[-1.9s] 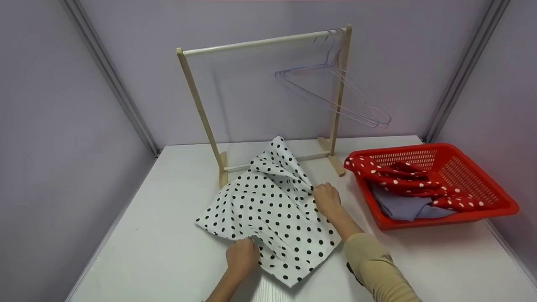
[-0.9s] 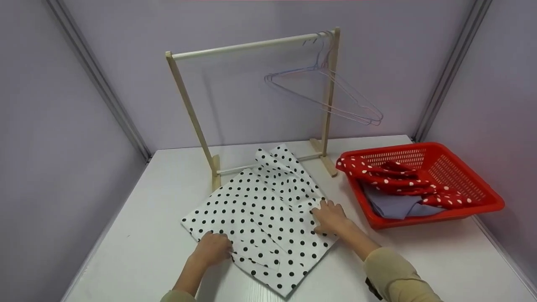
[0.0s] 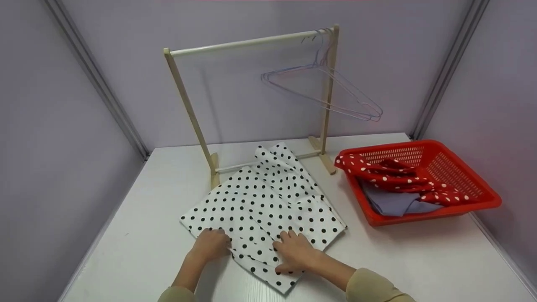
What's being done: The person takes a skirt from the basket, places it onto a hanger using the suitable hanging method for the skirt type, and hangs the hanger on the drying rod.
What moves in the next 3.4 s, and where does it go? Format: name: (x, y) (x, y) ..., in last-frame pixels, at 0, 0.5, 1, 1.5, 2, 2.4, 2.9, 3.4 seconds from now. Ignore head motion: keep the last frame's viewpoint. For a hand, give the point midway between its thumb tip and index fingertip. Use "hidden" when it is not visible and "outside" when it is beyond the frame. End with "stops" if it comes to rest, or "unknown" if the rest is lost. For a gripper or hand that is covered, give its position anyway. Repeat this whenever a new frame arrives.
left hand: (226, 250) (221, 251) (222, 259) (233, 255) (243, 256) stops
right hand: (275, 260) (286, 259) (295, 245) (306, 236) (306, 221) (332, 143) (364, 117) (364, 117)

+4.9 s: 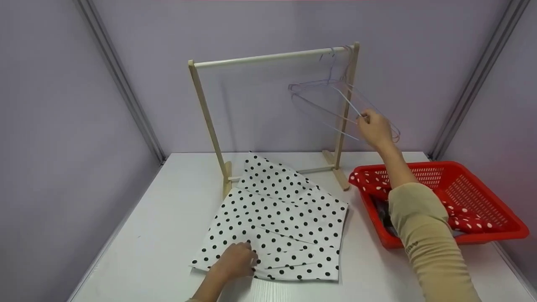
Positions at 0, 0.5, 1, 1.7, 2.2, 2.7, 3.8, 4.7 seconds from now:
light blue wire hanger: (331, 106) (328, 99) (306, 156) (323, 210) (326, 219) (329, 224) (364, 237) (347, 234)
left hand: (252, 269) (251, 269) (252, 268) (252, 268) (252, 268) (266, 272) (312, 265) (305, 246)
right hand: (358, 117) (357, 114) (332, 164) (326, 214) (326, 200) (320, 194) (351, 206) (353, 207)

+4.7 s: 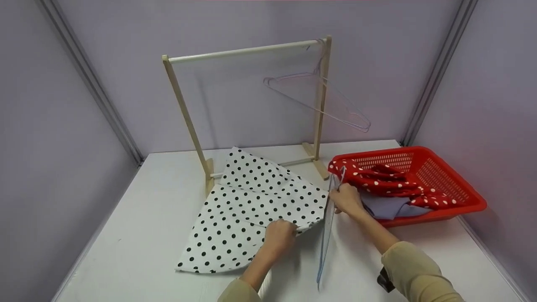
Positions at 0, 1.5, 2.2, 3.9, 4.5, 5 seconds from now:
white skirt with black polka dots: (253, 210) (251, 209) (252, 216) (254, 217) (257, 218) (266, 218)
light blue wire hanger: (329, 220) (318, 216) (317, 220) (287, 204) (282, 207) (276, 206)
left hand: (290, 234) (286, 223) (296, 248) (285, 248) (282, 245) (278, 243)
right hand: (333, 194) (326, 190) (316, 193) (322, 209) (316, 202) (322, 208)

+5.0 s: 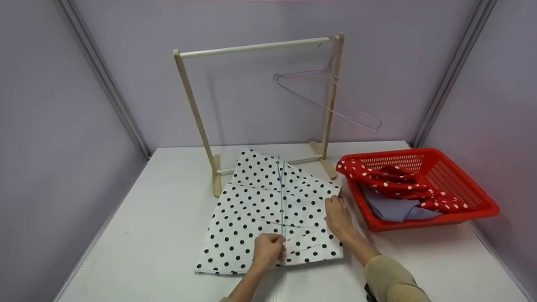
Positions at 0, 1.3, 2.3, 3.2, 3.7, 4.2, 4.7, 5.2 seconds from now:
white skirt with black polka dots: (272, 216) (279, 216) (280, 214) (278, 207) (271, 189) (258, 163) (245, 132) hidden
light blue wire hanger: (282, 204) (284, 202) (280, 193) (277, 188) (265, 164) (248, 137) (230, 102) hidden
left hand: (284, 241) (284, 236) (279, 225) (275, 219) (262, 200) (247, 172) (229, 133) unknown
right hand: (328, 207) (311, 243) (313, 241) (368, 208) (365, 212) stops

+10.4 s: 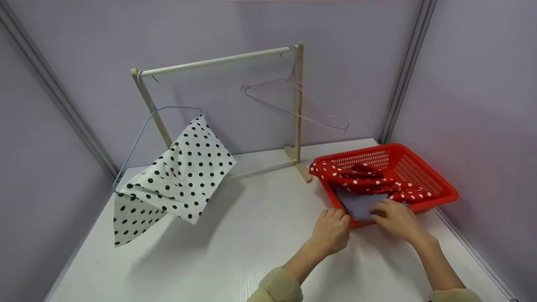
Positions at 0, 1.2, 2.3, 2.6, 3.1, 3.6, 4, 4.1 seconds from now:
red skirt with white polka dots: (364, 181) (365, 180) (354, 172) (351, 170) (353, 173) (354, 175) (346, 172) (342, 171)
left hand: (343, 225) (336, 178) (308, 164) (300, 156) (299, 163) (302, 166) (290, 158) (287, 157)
right hand: (370, 215) (397, 210) (400, 212) (400, 212) (397, 207) (375, 213) (381, 208) (382, 207)

